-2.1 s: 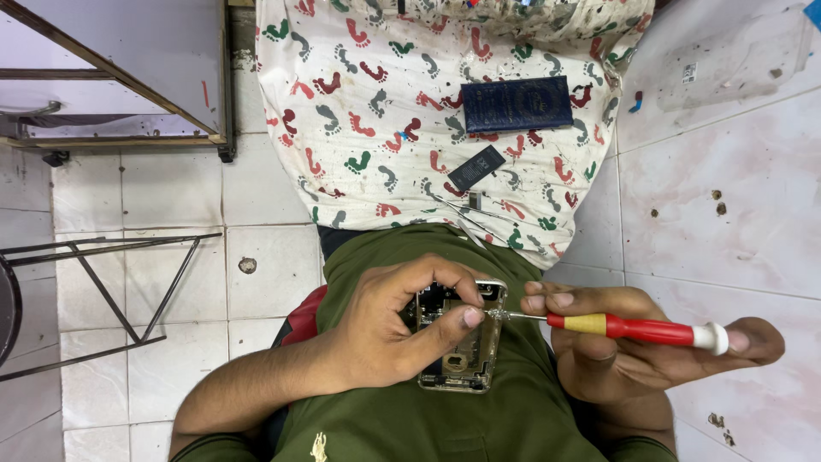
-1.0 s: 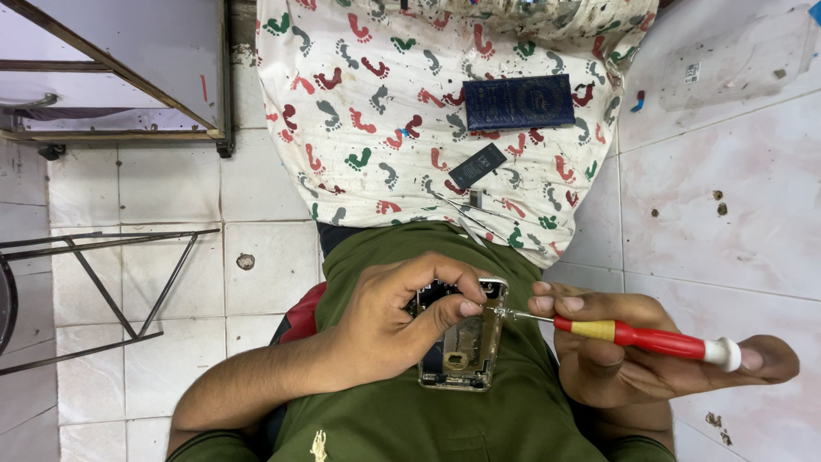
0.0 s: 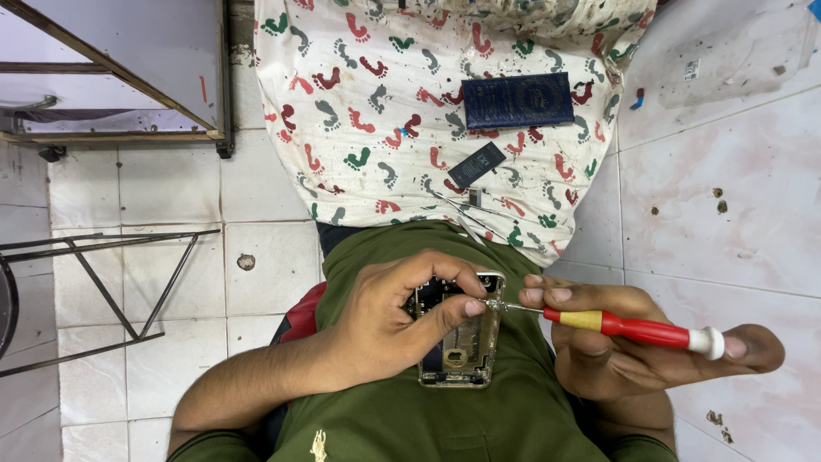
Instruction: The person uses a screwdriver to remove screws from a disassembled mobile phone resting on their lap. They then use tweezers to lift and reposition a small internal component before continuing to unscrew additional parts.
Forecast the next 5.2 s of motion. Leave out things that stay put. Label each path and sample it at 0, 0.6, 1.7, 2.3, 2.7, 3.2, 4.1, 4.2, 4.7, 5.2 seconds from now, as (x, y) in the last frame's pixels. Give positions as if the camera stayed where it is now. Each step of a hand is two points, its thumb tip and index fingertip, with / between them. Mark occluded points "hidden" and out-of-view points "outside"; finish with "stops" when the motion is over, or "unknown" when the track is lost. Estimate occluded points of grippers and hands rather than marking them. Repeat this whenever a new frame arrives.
red and yellow screwdriver: (611, 325) (575, 313) (581, 290) (585, 286) (577, 289) (569, 287) (570, 250) (569, 251) (563, 259) (566, 261)
left hand: (472, 307)/(472, 285) (461, 284)/(481, 235) (467, 279)/(472, 256) (468, 277)/(472, 256) (467, 284)/(477, 245) (466, 283)/(481, 242) stops
right hand: (583, 333)/(635, 297) (669, 347)/(529, 289) (551, 286)/(630, 286) (557, 279)/(645, 281) (547, 290)/(600, 269) (541, 287)/(536, 259) (550, 249)/(637, 248) (548, 252)/(635, 251) (535, 260)/(630, 263) (540, 262)/(635, 261)

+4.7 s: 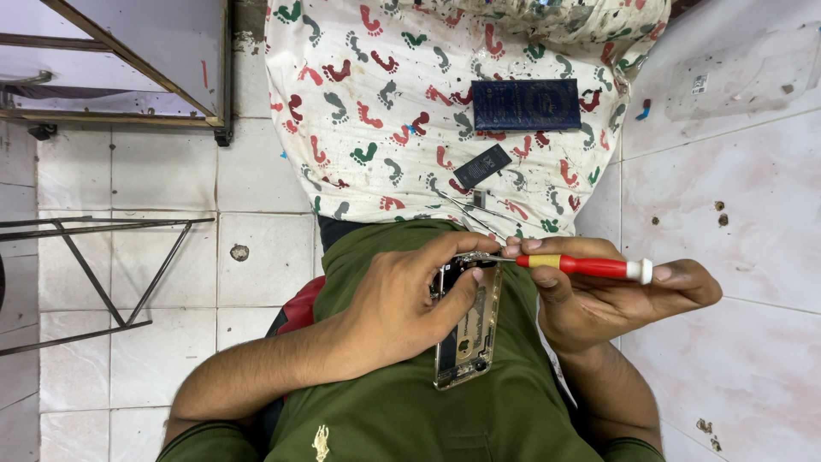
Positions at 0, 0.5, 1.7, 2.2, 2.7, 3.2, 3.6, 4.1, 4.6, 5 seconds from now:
red and yellow screwdriver: (568, 264) (571, 266) (582, 274) (581, 279) (580, 280) (571, 276) (565, 270) (566, 270) (562, 271) (559, 278)
left hand: (471, 279)/(489, 240) (472, 279)/(488, 241) (479, 268)/(476, 247) (474, 271)/(473, 250) (474, 270)/(474, 253) (475, 277)/(485, 236) (474, 279)/(486, 231) (474, 280)/(486, 230) (474, 279)/(489, 224) (472, 279)/(490, 235)
right hand: (541, 264)/(635, 272) (545, 266)/(639, 270) (562, 271)/(653, 275) (559, 275)/(654, 279) (561, 277)/(646, 287) (548, 269)/(634, 277) (546, 264)/(629, 268) (545, 263)/(632, 268) (542, 266)/(631, 269) (535, 278)/(600, 270)

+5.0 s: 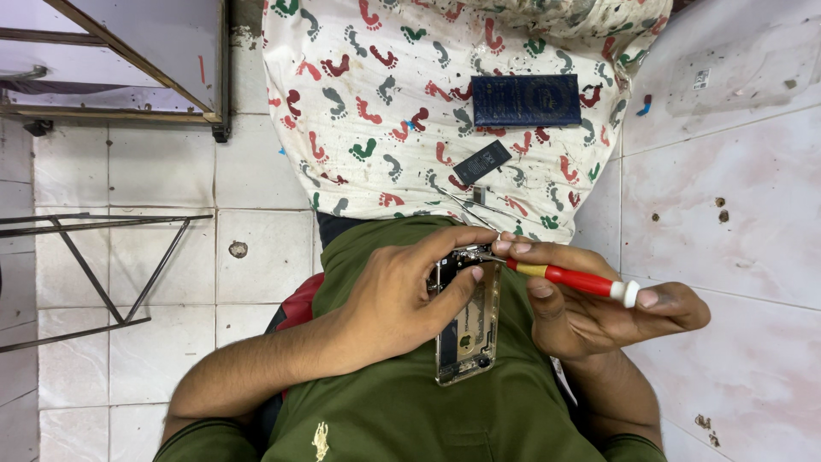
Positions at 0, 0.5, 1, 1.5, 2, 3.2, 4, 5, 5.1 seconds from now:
opened phone housing: (467, 314) (468, 317) (469, 318) (469, 319) (470, 317) (447, 322) (444, 315) (450, 320) (452, 321)
red and yellow screwdriver: (559, 275) (544, 278) (557, 280) (552, 284) (561, 284) (623, 280) (612, 278) (605, 288) (606, 291)
left hand: (473, 275)/(490, 232) (475, 272)/(491, 231) (472, 274)/(490, 236) (471, 274)/(490, 236) (478, 270)/(499, 235) (462, 258)/(481, 254) (466, 294)/(463, 279) (459, 285)/(459, 273) (461, 285)/(458, 274)
right hand: (535, 275)/(601, 266) (516, 283)/(549, 244) (521, 268)/(631, 285) (513, 280)/(526, 250) (513, 273)/(594, 278) (592, 276)/(662, 264) (562, 273)/(636, 258) (567, 289)/(643, 283) (565, 294)/(643, 286)

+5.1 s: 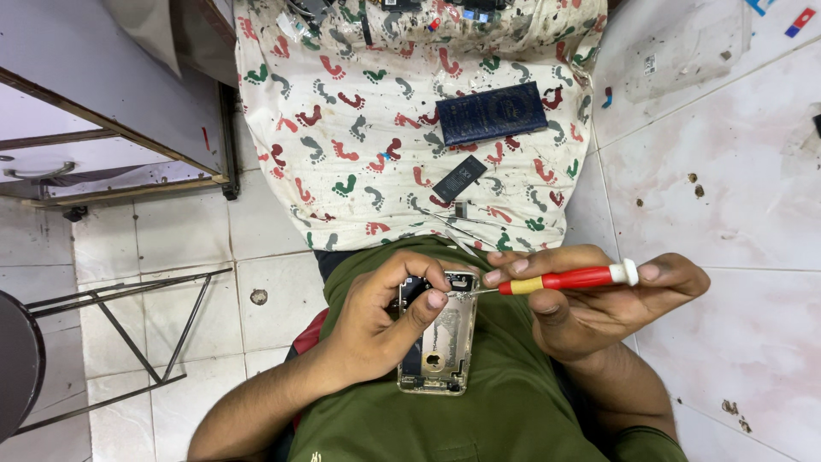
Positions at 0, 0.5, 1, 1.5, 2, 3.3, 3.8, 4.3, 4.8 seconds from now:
opened phone housing: (437, 334) (440, 331) (438, 328) (439, 328) (439, 329) (407, 302) (404, 305) (397, 301) (400, 294)
red and yellow screwdriver: (548, 281) (562, 276) (576, 265) (543, 286) (543, 292) (500, 189) (496, 184) stops
left hand: (440, 297)/(439, 287) (435, 288)/(445, 284) (440, 281)/(446, 276) (435, 281)/(446, 278) (437, 281)/(448, 275) (408, 252)/(417, 239) (410, 256)/(414, 246) (403, 255)/(407, 246) (396, 271)/(401, 221)
right hand: (541, 291)/(618, 272) (554, 281)/(634, 264) (574, 272)/(659, 244) (534, 290)/(621, 291) (531, 285)/(583, 282) (491, 165)/(492, 139) (461, 16)/outside outside (474, 9)/outside

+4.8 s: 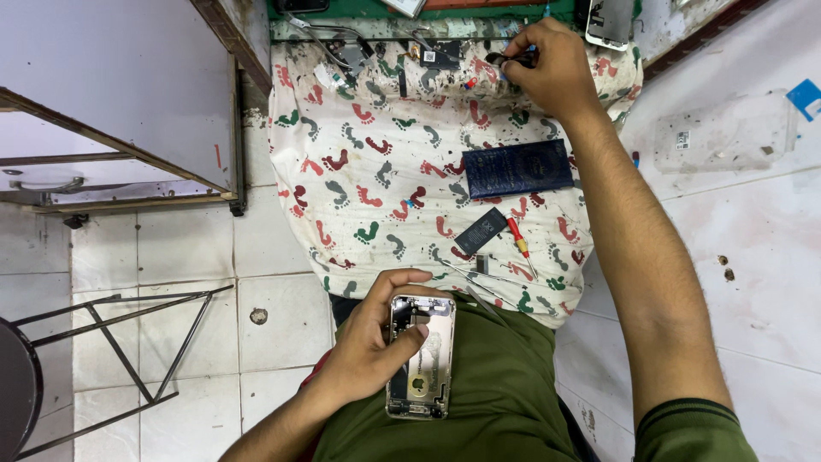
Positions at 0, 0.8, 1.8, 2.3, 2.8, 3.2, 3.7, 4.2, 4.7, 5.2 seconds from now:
opened phone housing: (421, 357) (434, 362) (479, 373) (480, 375) (479, 372) (477, 368) (473, 366) stops
small black and silver phone component: (512, 59) (505, 245) (514, 325) (506, 321) (505, 320) (501, 320) (489, 319) (480, 316) (482, 314) (488, 314)
left hand: (418, 331)/(424, 279) (402, 357)/(431, 271) (465, 342)/(465, 333) (473, 352)/(485, 333) (478, 344)/(482, 334) (468, 353)/(473, 339) (454, 356)/(479, 350) (465, 336)/(466, 308) (463, 336)/(456, 303) (463, 334)/(470, 320)
right hand: (504, 63)/(511, 52) (517, 247)/(506, 232) (527, 319)/(528, 324) (520, 315)/(522, 310) (520, 316)/(520, 305) (522, 317)/(514, 297) (519, 323)/(500, 305) (497, 324)/(494, 305) (496, 322)/(498, 292) (504, 316)/(521, 275)

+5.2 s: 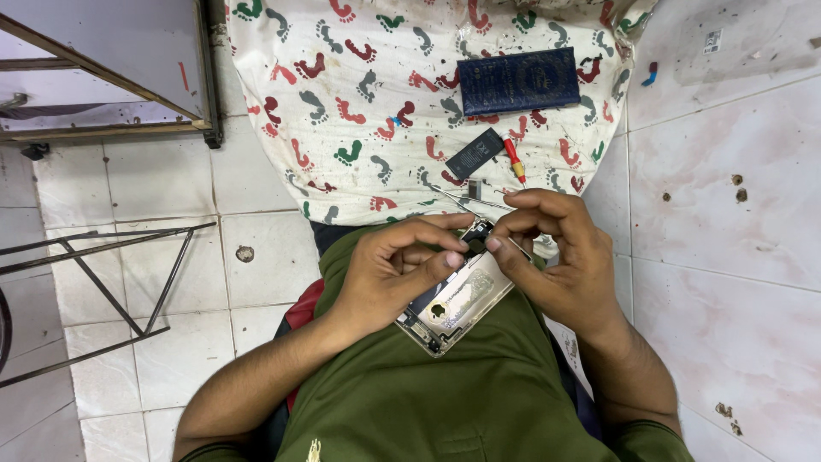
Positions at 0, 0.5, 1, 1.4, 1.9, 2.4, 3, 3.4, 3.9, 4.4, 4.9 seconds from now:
opened phone housing: (459, 289) (449, 297) (444, 297) (445, 297) (446, 299) (448, 300) (452, 293) stops
small black and silver phone component: (478, 240) (465, 246) (461, 246) (457, 248) (455, 252) (455, 254) (464, 244) stops
left hand: (452, 260)/(459, 247) (456, 260)/(460, 237) (447, 246)/(458, 246) (446, 244)/(460, 243) (446, 249)/(459, 246) (448, 249)/(460, 251) (454, 243)/(467, 237) stops
right hand: (495, 242)/(517, 197) (483, 247)/(482, 228) (475, 260)/(467, 242) (478, 258)/(474, 246) (475, 258)/(473, 245) (472, 261)/(476, 248) (481, 257)/(480, 246) stops

